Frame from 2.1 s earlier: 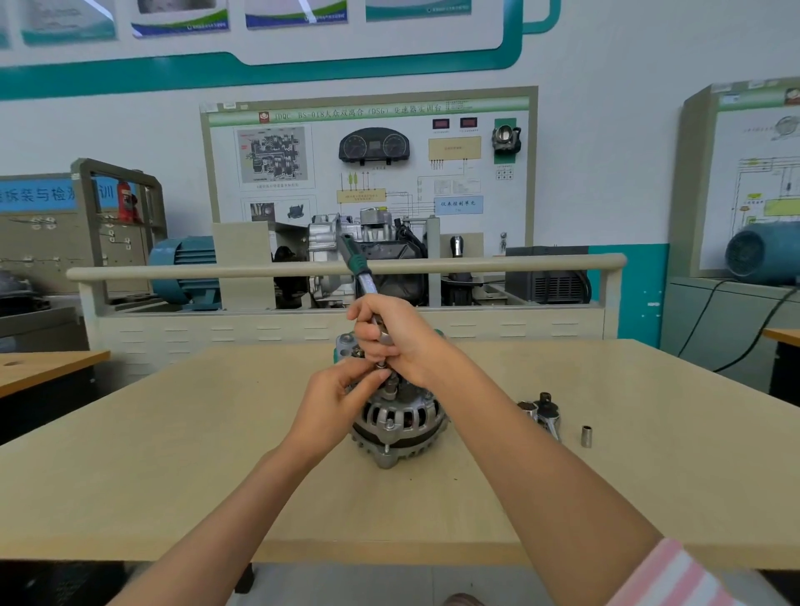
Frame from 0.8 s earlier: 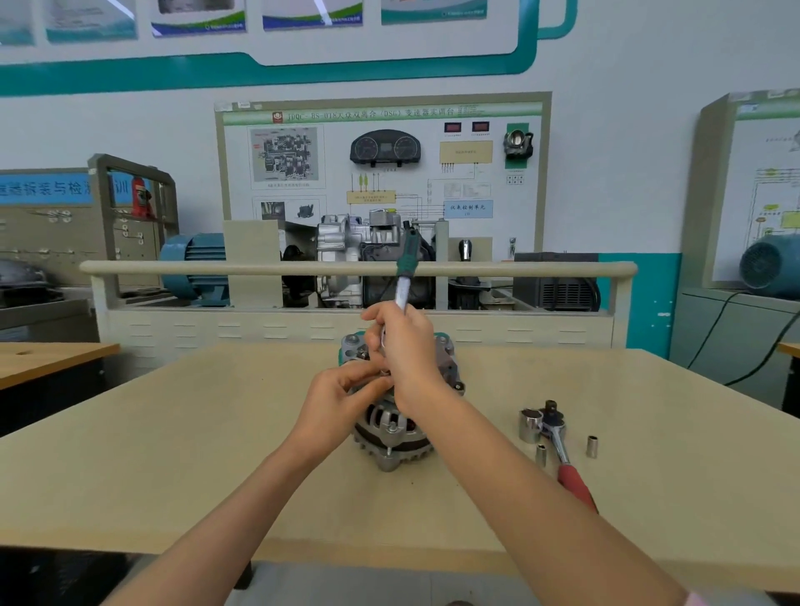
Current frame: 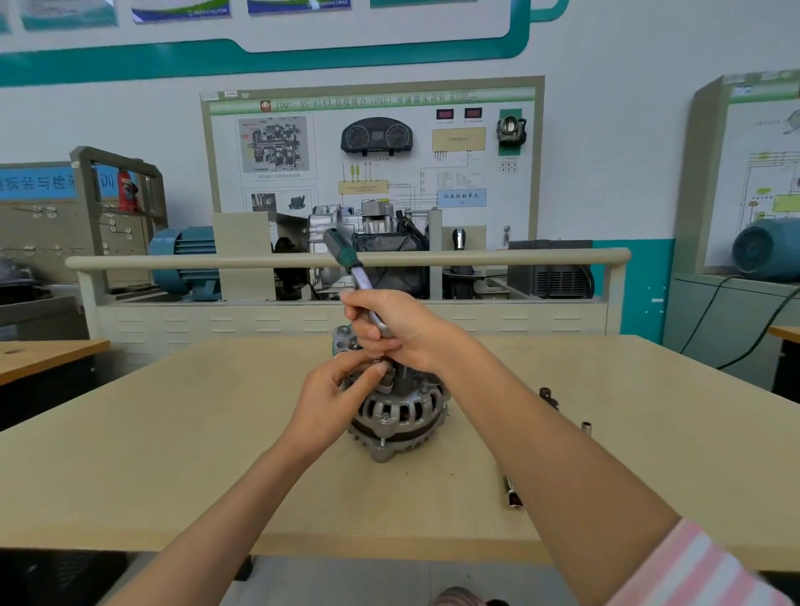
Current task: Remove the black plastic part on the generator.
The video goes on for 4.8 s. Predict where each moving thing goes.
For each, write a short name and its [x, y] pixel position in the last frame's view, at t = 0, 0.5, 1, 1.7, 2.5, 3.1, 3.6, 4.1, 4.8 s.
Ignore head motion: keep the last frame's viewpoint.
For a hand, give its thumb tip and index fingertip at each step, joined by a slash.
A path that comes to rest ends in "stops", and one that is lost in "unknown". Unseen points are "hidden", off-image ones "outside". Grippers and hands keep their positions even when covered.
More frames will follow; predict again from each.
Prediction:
green-handled ratchet wrench: [360, 277] [451, 318] [348, 277] [360, 274] [440, 306] [417, 290] [395, 279] [379, 278] [448, 313]
left hand: [383, 365]/[395, 353] [366, 388]/[393, 390] [381, 362]/[390, 344] [381, 363]/[393, 359] [371, 376]/[394, 363] [376, 370]/[388, 373] [378, 364]/[388, 367] [380, 365]/[387, 374] [379, 375]/[396, 362]
right hand: [341, 294]/[350, 316] [414, 309]/[402, 313] [338, 303]/[329, 320] [355, 312]/[329, 313] [410, 299]/[397, 310] [388, 297]/[379, 305] [379, 293]/[375, 304] [369, 292]/[368, 304] [414, 302]/[394, 316]

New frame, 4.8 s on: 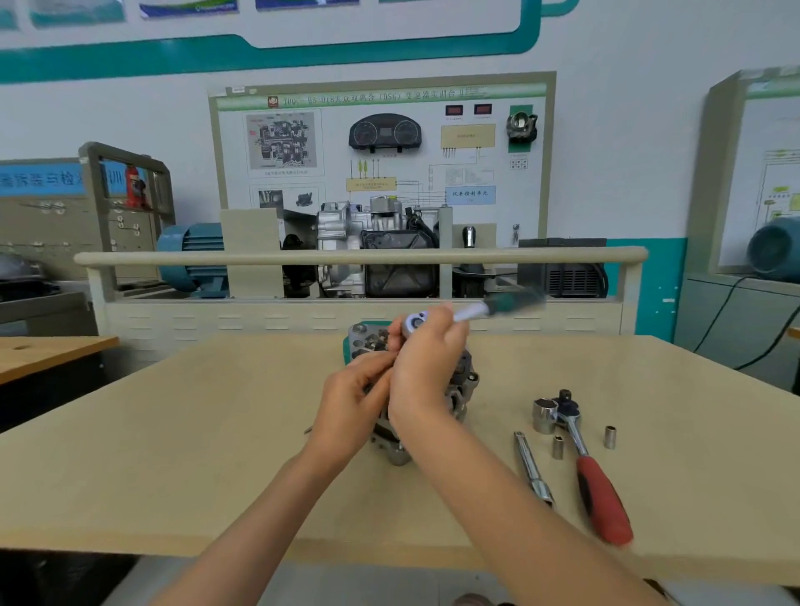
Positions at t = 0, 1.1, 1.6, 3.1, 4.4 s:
green-handled ratchet wrench: [472, 311] [408, 272] [428, 277] [477, 320] [395, 274]
right hand: [436, 300]/[416, 314] [400, 285]/[393, 301] [420, 287]/[404, 302] [435, 307]/[417, 322] [381, 292]/[379, 314]

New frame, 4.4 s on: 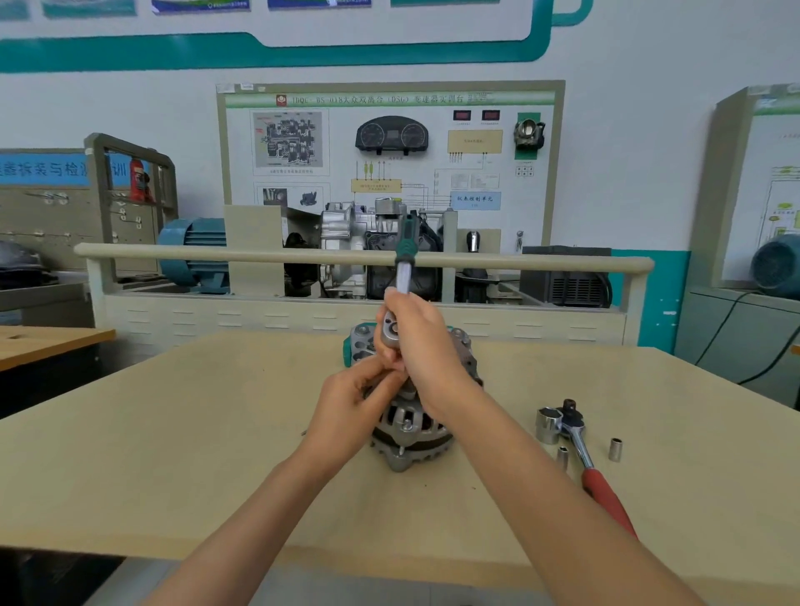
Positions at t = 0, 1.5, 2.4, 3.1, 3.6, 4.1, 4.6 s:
green-handled ratchet wrench: [404, 275] [461, 280] [459, 279] [430, 275] [399, 271] [463, 282] [478, 267]
left hand: [401, 370]/[420, 368] [409, 388]/[424, 384] [418, 380]/[420, 348] [402, 374]/[418, 357] [404, 369]/[420, 361] [399, 374]/[416, 354] [402, 385]/[419, 355]
right hand: [388, 292]/[386, 316] [429, 287]/[420, 312] [436, 286]/[432, 306] [422, 283]/[404, 306] [399, 280]/[395, 303] [441, 277]/[420, 284] [455, 273]/[438, 284]

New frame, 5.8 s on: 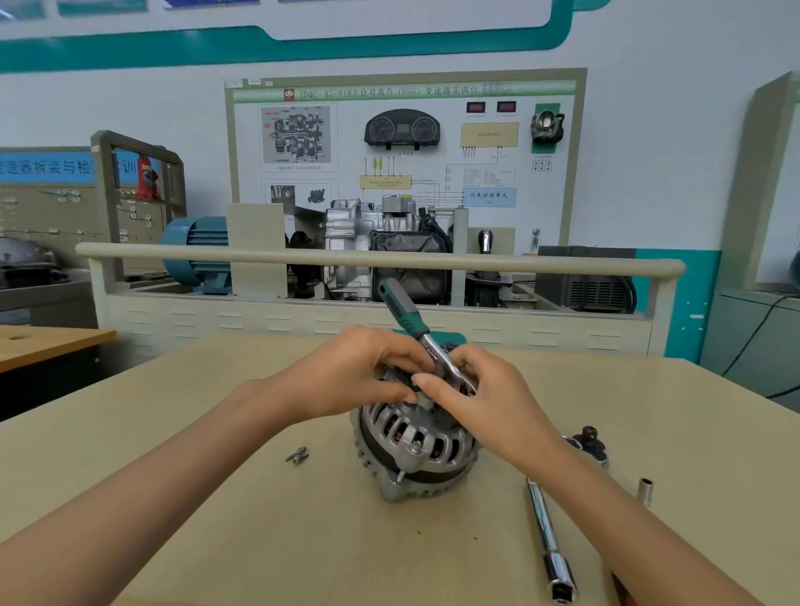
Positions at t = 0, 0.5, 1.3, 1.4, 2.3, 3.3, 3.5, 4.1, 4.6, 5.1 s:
green-handled ratchet wrench: [428, 341] [428, 353] [436, 355] [439, 352] [437, 356] [430, 358] [435, 357] [469, 339] [476, 337] [481, 336]
silver generator (alternator): [415, 425] [421, 421] [425, 423] [426, 423] [426, 422] [421, 423] [422, 419] [426, 419] stops
black plastic part with metal terminals: [402, 372] [402, 372] [402, 372] [402, 372] [402, 372] [402, 372] [402, 372] [423, 366] [300, 346] [269, 443]
small metal screw: hidden hidden hidden [431, 374] [434, 371] [299, 446] [305, 448] [305, 448] [305, 448] hidden
left hand: [418, 396]/[440, 365] [427, 373]/[435, 360] [434, 371]/[437, 370] [430, 377]/[448, 359] [436, 374]/[444, 369] [294, 433]/[294, 441] [295, 406]/[301, 414] [449, 409]/[440, 338] [332, 372]/[299, 320] [289, 471]/[271, 409]
right hand: [413, 376]/[434, 379] [419, 388]/[444, 380] [429, 380]/[436, 378] [431, 378]/[437, 375] [433, 363]/[438, 378] [433, 365]/[440, 386] [434, 359]/[445, 385] [486, 338]/[457, 360] [495, 341]/[464, 361] [499, 339]/[470, 358]

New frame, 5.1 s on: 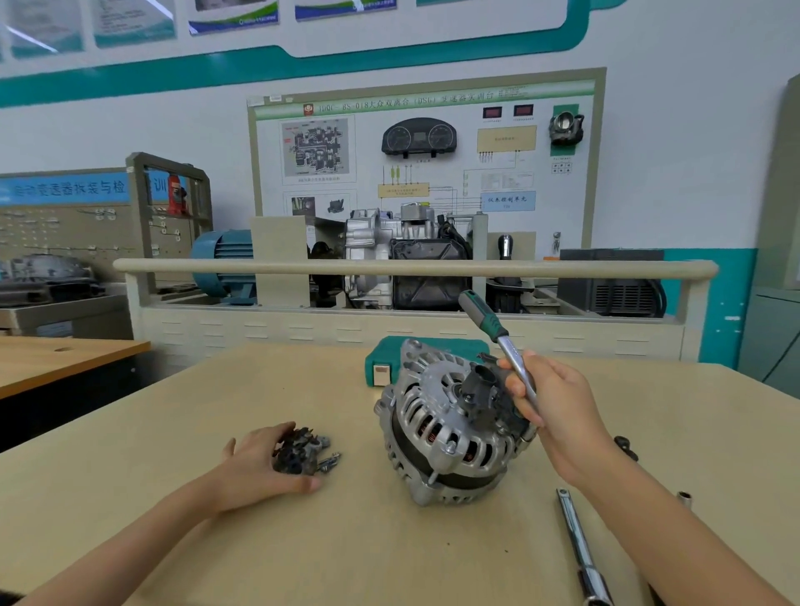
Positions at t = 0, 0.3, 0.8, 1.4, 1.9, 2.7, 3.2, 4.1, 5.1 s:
green-handled ratchet wrench: [506, 346] [506, 345] [516, 341] [553, 280] [470, 301] [452, 298] [489, 302] [416, 314] [368, 342]
silver generator (alternator): [454, 424] [453, 423] [454, 425] [436, 430] [420, 420] [404, 422] [421, 422] [419, 429] [408, 438]
black plastic part with metal terminals: [299, 452] [318, 453] [309, 449] stops
left hand: [319, 481]/[299, 419] [336, 481]/[317, 422] [442, 433]/[420, 325] [445, 469]/[424, 388] [480, 455]/[406, 415] [457, 453]/[400, 423] [485, 457]/[424, 431] [472, 403]/[481, 384] [450, 405]/[454, 415]
right hand: [525, 349]/[496, 368] [525, 353]/[499, 368] [526, 341]/[503, 359] [557, 273]/[536, 288] [472, 293]/[448, 303] [456, 290]/[430, 302] [495, 296]/[467, 306] [415, 305]/[396, 330] [366, 331]/[347, 363]

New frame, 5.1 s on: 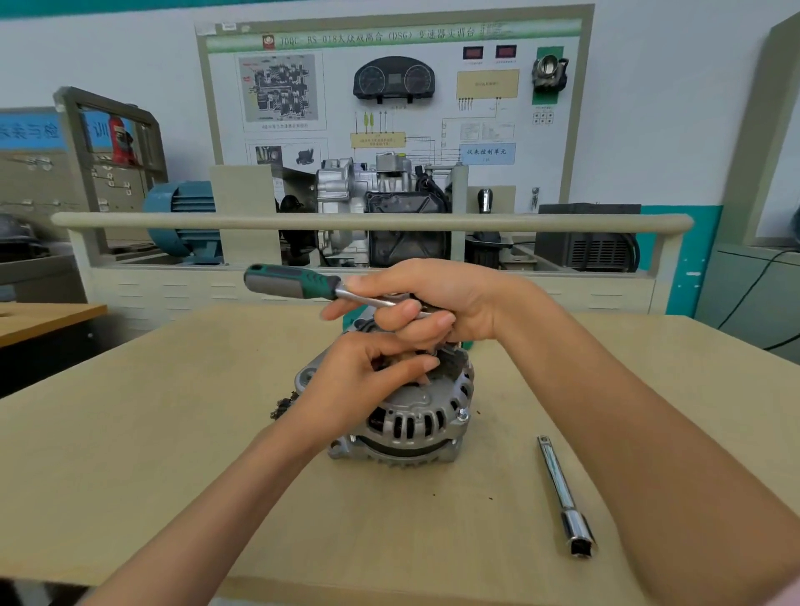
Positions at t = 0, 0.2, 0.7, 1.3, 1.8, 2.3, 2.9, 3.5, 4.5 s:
green-handled ratchet wrench: [348, 294] [411, 247] [353, 291] [470, 257] [339, 326] [382, 253] [340, 286] [330, 277] [343, 261]
left hand: [436, 359]/[441, 369] [435, 366]/[446, 378] [445, 362]/[446, 377] [454, 368]/[456, 351] [445, 363]/[457, 351] [429, 359]/[428, 365] [427, 364]/[431, 368] [407, 352]/[413, 336] [404, 350]/[413, 325]
right hand: [344, 281]/[324, 317] [410, 247]/[385, 266] [350, 283]/[337, 319] [467, 249]/[448, 272] [339, 319]/[327, 358] [380, 249]/[357, 268] [343, 276]/[321, 308] [331, 263]/[311, 296] [343, 250]/[323, 278]

